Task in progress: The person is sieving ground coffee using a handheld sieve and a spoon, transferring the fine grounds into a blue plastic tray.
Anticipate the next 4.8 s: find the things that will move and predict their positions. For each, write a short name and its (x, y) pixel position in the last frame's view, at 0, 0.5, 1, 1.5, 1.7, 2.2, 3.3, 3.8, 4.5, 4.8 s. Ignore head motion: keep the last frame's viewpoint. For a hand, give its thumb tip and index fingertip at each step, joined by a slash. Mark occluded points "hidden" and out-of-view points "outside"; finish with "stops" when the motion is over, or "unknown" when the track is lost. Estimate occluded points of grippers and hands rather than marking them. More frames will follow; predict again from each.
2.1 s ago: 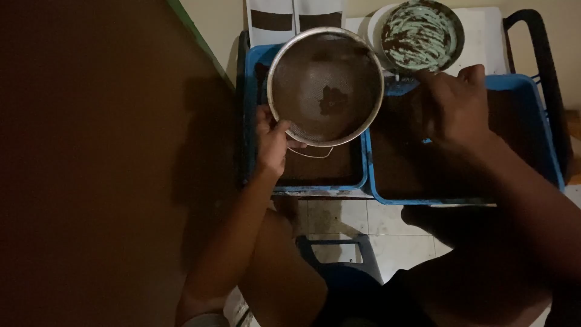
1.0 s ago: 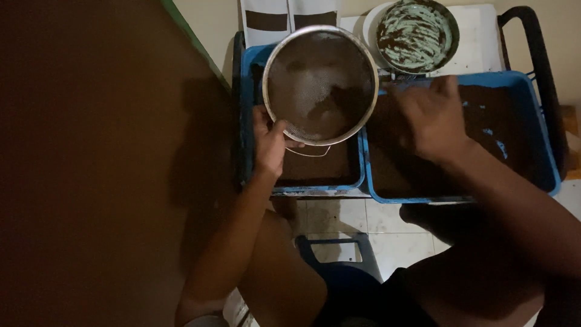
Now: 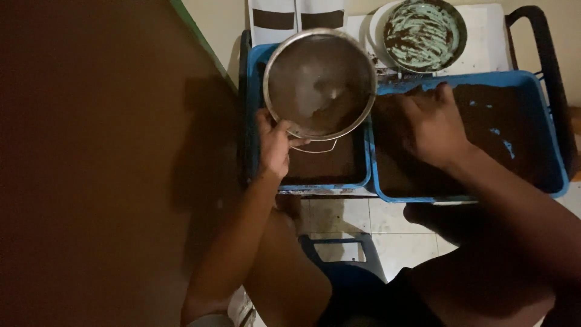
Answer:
round metal mesh sieve: (320, 84) (321, 82) (333, 94) (335, 90) (315, 81) (337, 97) (339, 96) (333, 93) (313, 79) (317, 69)
metal spoon with dark handle: (361, 95) (359, 116) (372, 86) (381, 75) (367, 94) (362, 77) (375, 73) (387, 64) (370, 75) (467, 78)
left hand: (291, 123)/(277, 111) (286, 124)/(275, 106) (292, 127)/(283, 110) (292, 126)/(284, 108) (281, 123)/(271, 106) (292, 126)/(287, 111) (292, 127)/(288, 109) (291, 122)/(282, 104) (282, 116)/(271, 102) (286, 112)/(270, 95)
right hand: (407, 129)/(395, 94) (411, 129)/(416, 122) (396, 98)/(390, 84) (410, 95)/(401, 73) (422, 115)/(397, 91) (392, 92)/(386, 70) (413, 85)/(399, 62) (420, 79)/(412, 61) (410, 96)/(404, 72) (580, 33)/(577, 14)

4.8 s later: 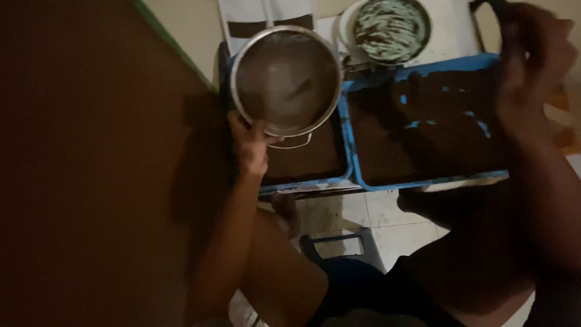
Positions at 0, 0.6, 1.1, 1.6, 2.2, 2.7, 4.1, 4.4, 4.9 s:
round metal mesh sieve: (287, 81) (455, 61) (435, 52) (436, 97) (419, 92) (410, 87) (329, 87) (332, 96) (348, 90)
metal spoon with dark handle: (423, 76) outside outside (482, 42) (543, 13) (558, 25) (523, 66) (498, 84) (421, 102)
left hand: (262, 124)/(246, 109) (393, 93)/(415, 70) (373, 84)/(399, 67) (398, 104)/(415, 113) (394, 108)/(411, 107) (356, 108)/(367, 96) (284, 128)/(277, 109) (289, 128)/(282, 111) (311, 123)/(297, 106)
right hand: (510, 27)/(505, 11) outside outside (506, 76)/(489, 54) outside (568, 77)/(561, 64) (526, 92)/(533, 96) (509, 104)/(507, 100) (425, 113)/(435, 124)

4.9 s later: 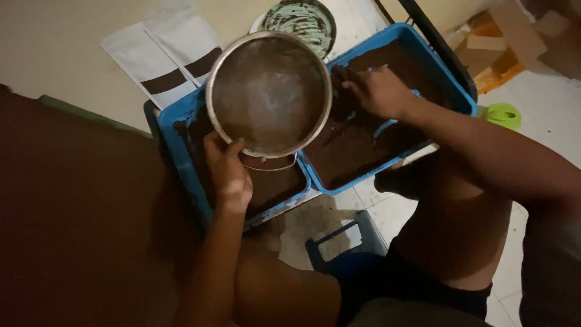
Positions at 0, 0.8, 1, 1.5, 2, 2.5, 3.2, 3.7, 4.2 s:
round metal mesh sieve: (269, 94) (226, 103) (227, 114) (220, 127) (212, 130) (204, 126) (204, 123) stops
metal spoon with dark handle: (343, 80) (335, 123) (346, 107) (313, 40) (208, 127) (233, 144) (260, 103) (260, 70) (260, 119)
left hand: (247, 138)/(228, 127) (215, 147)/(193, 144) (213, 158)/(196, 153) (201, 160)/(194, 161) (199, 168)/(187, 163) (192, 166)/(179, 166) (195, 166)/(177, 160) stops
right hand: (350, 88)/(363, 94) (339, 92)/(337, 106) (357, 67)/(356, 80) outside/(321, 14) (222, 136)/(225, 129) (264, 148)/(253, 149) (285, 107)/(279, 102) (291, 82)/(283, 78) (272, 126)/(269, 128)

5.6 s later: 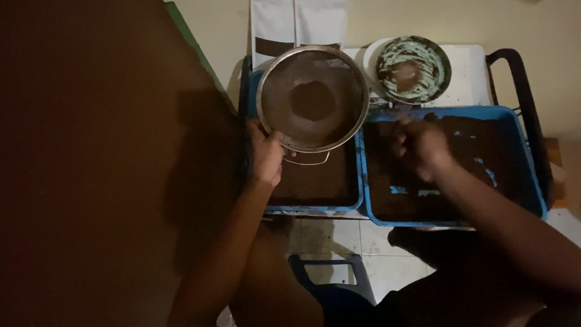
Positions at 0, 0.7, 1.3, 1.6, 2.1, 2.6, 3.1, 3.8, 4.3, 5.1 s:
round metal mesh sieve: (312, 99) (317, 96) (311, 99) (319, 105) (311, 100) (311, 103) (314, 98) (315, 96) (315, 95) (296, 93)
metal spoon with dark handle: (404, 102) (390, 112) (414, 93) (423, 82) (377, 115) (398, 89) (411, 94) (400, 102) (362, 125) (399, 93)
left hand: (281, 131)/(268, 120) (282, 130)/(271, 118) (279, 133)/(266, 119) (284, 138)/(275, 120) (279, 133)/(267, 122) (277, 137)/(266, 125) (282, 133)/(268, 121) (283, 135)/(273, 127) (283, 135)/(276, 128) (271, 134)/(254, 121)
right hand: (403, 125)/(401, 123) (390, 131)/(383, 127) (412, 118)/(411, 127) (435, 109)/(437, 93) (400, 150)/(388, 123) (430, 106)/(422, 99) (408, 120)/(400, 119) (393, 124)/(384, 125) (373, 146)/(359, 137) (416, 124)/(417, 105)

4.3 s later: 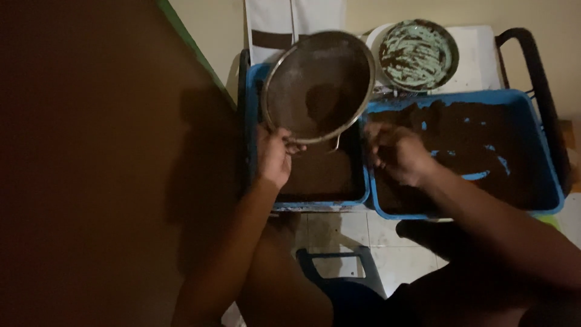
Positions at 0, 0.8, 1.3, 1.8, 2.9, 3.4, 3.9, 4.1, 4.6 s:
round metal mesh sieve: (319, 87) (299, 86) (293, 88) (314, 112) (316, 113) (318, 112) stops
metal spoon with dark handle: (367, 116) (405, 82) (454, 62) (390, 90) (347, 131) (356, 117) (352, 113) (350, 116) (358, 106)
left hand: (287, 129)/(279, 122) (274, 129)/(257, 116) (266, 131)/(255, 120) (268, 130)/(271, 119) (272, 119)/(272, 109) (267, 118)/(271, 110) (268, 115)/(269, 106) stops
right hand: (378, 138)/(364, 129) (423, 115)/(424, 94) (474, 77)/(474, 64) (428, 118)/(413, 90) (372, 144)/(355, 132) (385, 134)/(367, 122) (387, 125)/(371, 117) (387, 130)/(367, 119) (398, 134)/(383, 120)

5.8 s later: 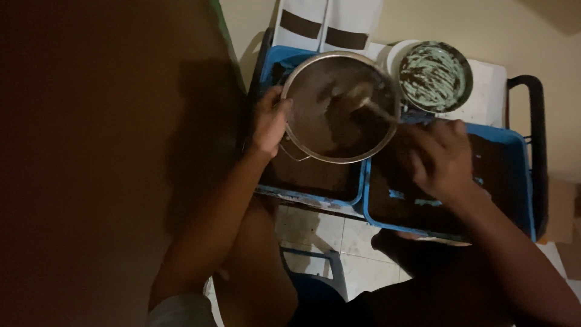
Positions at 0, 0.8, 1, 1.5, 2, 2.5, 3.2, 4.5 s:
metal spoon with dark handle: (381, 112) (392, 117) (383, 126) (388, 119) (381, 127) (363, 139) (374, 139) (402, 121)
right hand: (413, 148)/(402, 127) (427, 163)/(419, 130) (413, 161)/(403, 138) (419, 152)/(411, 127) (415, 159)/(409, 146) (397, 162)/(376, 148) (399, 172)/(392, 150) (450, 172)/(432, 132)

